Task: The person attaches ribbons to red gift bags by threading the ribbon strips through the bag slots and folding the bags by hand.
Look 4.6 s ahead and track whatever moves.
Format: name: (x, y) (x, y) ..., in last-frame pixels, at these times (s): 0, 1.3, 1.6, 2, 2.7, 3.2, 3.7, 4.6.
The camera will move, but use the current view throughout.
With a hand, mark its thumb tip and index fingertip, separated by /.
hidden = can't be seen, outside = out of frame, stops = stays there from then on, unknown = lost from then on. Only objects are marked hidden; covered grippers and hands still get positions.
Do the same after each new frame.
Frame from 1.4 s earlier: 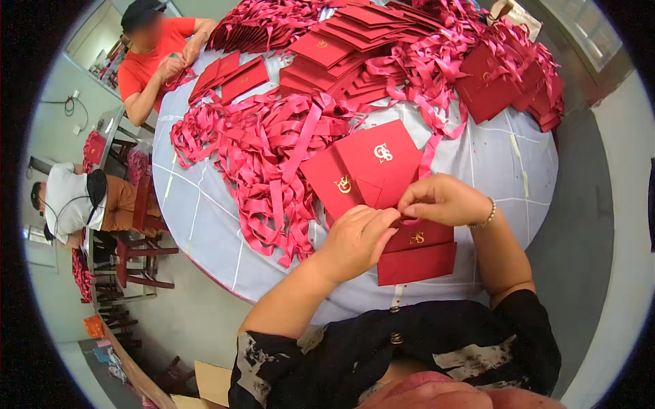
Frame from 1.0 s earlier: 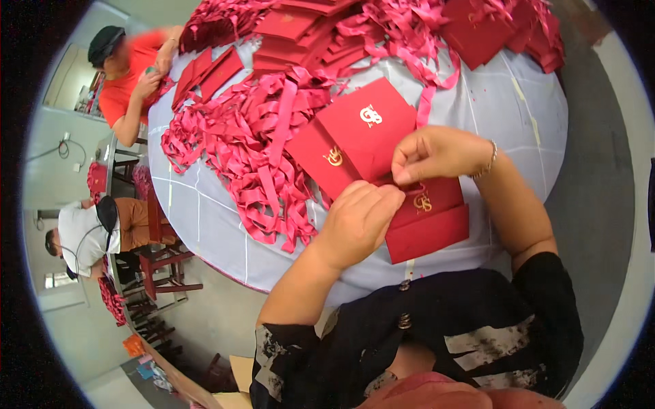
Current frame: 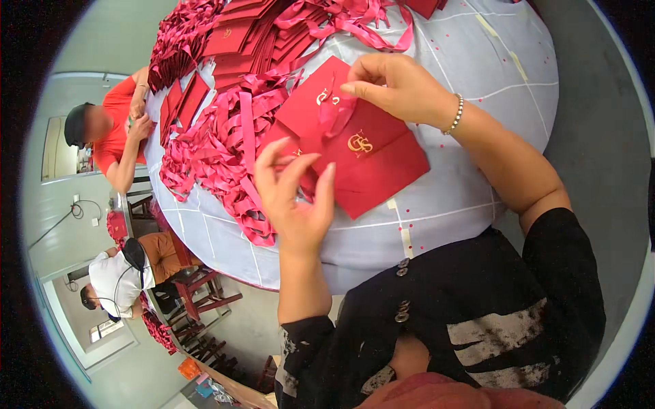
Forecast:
red gift bag with gold logo: (370, 162) (375, 140) (379, 133) (378, 134) (375, 147) (362, 165) (369, 181) (377, 186)
pink satin ribbon: (338, 110) (376, 82) (390, 64) (396, 60) (399, 84) (396, 117) (365, 155) (368, 180)
right hand: (345, 93)/(354, 91) (401, 55)/(389, 51) (419, 34)/(420, 32) (415, 27)/(398, 18) (388, 26)/(364, 29) (380, 118)/(362, 113) (360, 117)/(357, 113) (360, 138)/(360, 135)

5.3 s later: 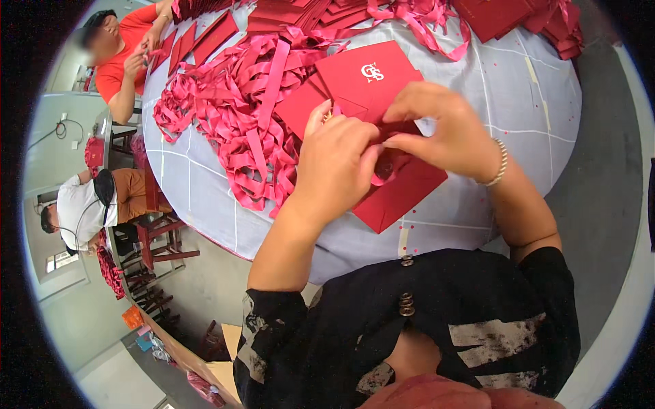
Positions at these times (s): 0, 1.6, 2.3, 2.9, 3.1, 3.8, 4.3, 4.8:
red gift bag with gold logo: (394, 182) (420, 202) (415, 202) (394, 184) (393, 183) (412, 207) (388, 177) (393, 181)
pink satin ribbon: (383, 178) (425, 170) (432, 126) (400, 104) (404, 103) (419, 155) (420, 96) (420, 99)
left hand: (374, 146)/(371, 138) (408, 182)/(413, 177) (414, 198)/(405, 180) (378, 151)/(377, 141) (384, 152)/(379, 141) (398, 185)/(386, 186) (318, 107)/(317, 100) (386, 164)/(379, 131)
right hand: (397, 130)/(390, 117) (379, 136)/(374, 140) (403, 70)/(402, 90) (408, 86)/(406, 84) (406, 110)/(406, 106) (409, 89)/(416, 81) (446, 72)/(453, 75) (459, 57)/(463, 46)

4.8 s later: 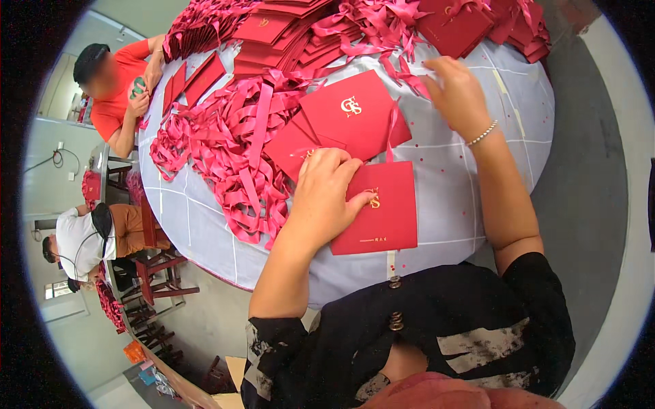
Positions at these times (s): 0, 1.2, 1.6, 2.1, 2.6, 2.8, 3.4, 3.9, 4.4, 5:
red gift bag with gold logo: (375, 207) (381, 209) (387, 191) (384, 194) (382, 197) (385, 199) (381, 198) (380, 199) (391, 199) (404, 208)
pink satin ribbon: (392, 128) (385, 117) (370, 102) (372, 109) (372, 110) (370, 109) (370, 110) (371, 113) (372, 119) (391, 110)
pink satin ribbon: (413, 82) (444, 112) (440, 109) (429, 116) (427, 124) (429, 124) (429, 125) (430, 123) (438, 125) (429, 192)
left hand: (367, 192)/(357, 162) (370, 193)/(358, 160) (354, 184)/(343, 159) (354, 181)/(343, 157) (355, 180)/(346, 159) (354, 180)/(346, 160) (353, 178)/(347, 160) (351, 184)/(354, 162) (356, 187)/(355, 178) (366, 194)/(371, 188)
right hand: (427, 82)/(430, 70) (384, 170)/(385, 168) (390, 152)/(388, 148) (372, 164)/(364, 160) (364, 169)/(368, 163) (366, 163)/(369, 159) (362, 169)/(366, 163) (368, 172)/(368, 165) (376, 179)/(376, 162) (372, 181)/(371, 167)

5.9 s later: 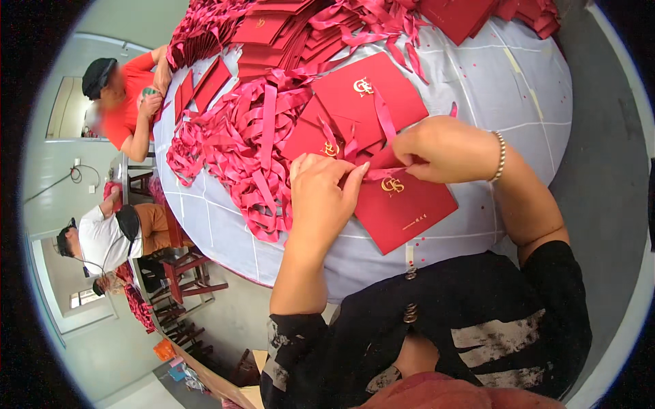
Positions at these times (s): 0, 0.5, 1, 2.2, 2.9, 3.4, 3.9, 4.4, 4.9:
red gift bag with gold logo: (399, 199) (396, 200) (397, 201) (386, 201) (390, 202) (392, 203) (398, 201) (384, 202) (385, 206)
pink satin ribbon: (383, 115) (375, 118) (373, 120) (349, 124) (350, 124) (351, 127) (358, 130) (365, 131) (365, 177)
pink satin ribbon: (394, 171) (425, 144) (415, 209) (400, 206) (402, 206) (395, 210) (404, 190) hidden hidden
left hand: (363, 168)/(350, 175) (364, 180)/(344, 179) (384, 185)/(376, 154) (376, 169)/(367, 168) (374, 166)/(369, 165) (373, 172)/(366, 166) (382, 190)/(381, 178) (410, 221)/(407, 201) (427, 225)/(419, 216)
right hand: (416, 168)/(419, 160) (474, 115)/(474, 105) (413, 157)/(398, 150) (388, 157)/(389, 154) (390, 157)/(391, 156) (390, 163)/(395, 160) (399, 158)/(400, 147) (405, 169)/(409, 166) (363, 156)/(377, 160)

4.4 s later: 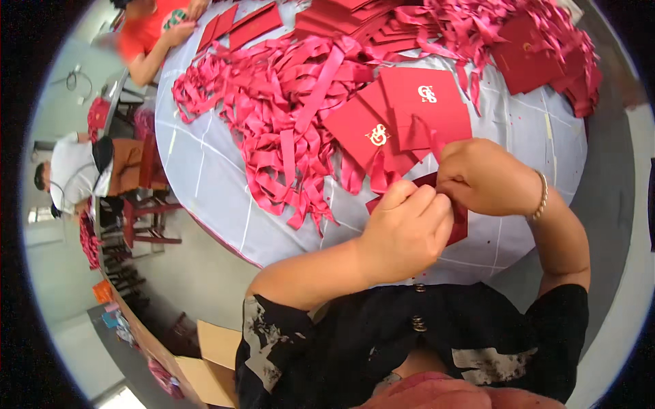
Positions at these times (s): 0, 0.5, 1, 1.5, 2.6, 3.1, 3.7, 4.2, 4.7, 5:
red gift bag with gold logo: (430, 210) (426, 212) (413, 212) (438, 225) (586, 120) (578, 127) stops
red gift bag with gold logo: (424, 105) (424, 105) (424, 105) (424, 105) (424, 105) (424, 105) (436, 116) (432, 182) (435, 189) (436, 189)
pink satin ribbon: (425, 135) (399, 178) (398, 173) (394, 145) hidden hidden hidden hidden hidden hidden
left hand: (437, 234)/(441, 215) (454, 242)/(447, 232) (453, 231)/(448, 223) (443, 202)/(436, 194) (423, 183)/(429, 165) (422, 181)/(425, 162) (420, 155)/(406, 110) (413, 167)/(409, 136) (415, 171)/(399, 151) (418, 172)/(401, 150)
right hand: (447, 184)/(450, 183) (410, 157)/(415, 166) (417, 179)/(407, 169) (442, 113)/(440, 97) (608, 148)/(609, 142) (539, 117)/(539, 105) (461, 139)/(454, 115) (470, 120)/(472, 104) (479, 111)/(478, 110) (477, 111)/(469, 100)

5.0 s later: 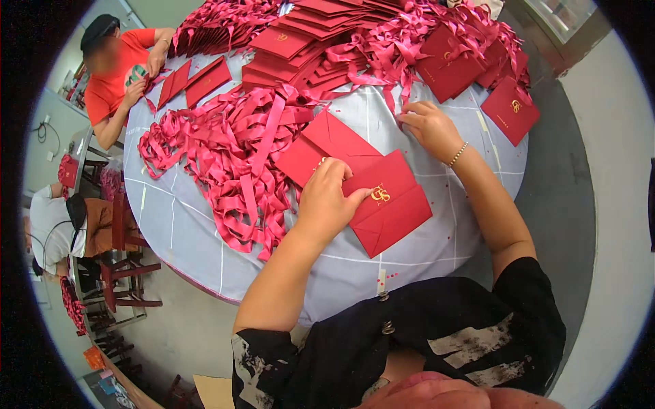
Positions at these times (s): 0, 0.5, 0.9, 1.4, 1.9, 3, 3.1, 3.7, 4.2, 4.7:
red gift bag with gold logo: (385, 203) (385, 206) (386, 212) (393, 209) (393, 206) (391, 186) (390, 183) (385, 187) (387, 186) (392, 194)
pink satin ribbon: (404, 98) (406, 123) (415, 143) (421, 134) (416, 138) (418, 145) (418, 142) (415, 139) (413, 133) (395, 176)
left hand: (366, 192)/(346, 177) (367, 193)/(347, 178) (364, 194)/(348, 180) (360, 204)/(353, 190) (363, 200)/(360, 187) (356, 191)/(353, 179) stops
right hand: (410, 126)/(402, 119) (398, 148)/(397, 144) (372, 188)/(372, 182) (384, 170)/(387, 165) (382, 177)/(382, 173) (370, 184)/(374, 181) (368, 182)/(373, 179) (369, 179)/(372, 175) (373, 173)/(376, 165) (361, 178)/(358, 174)

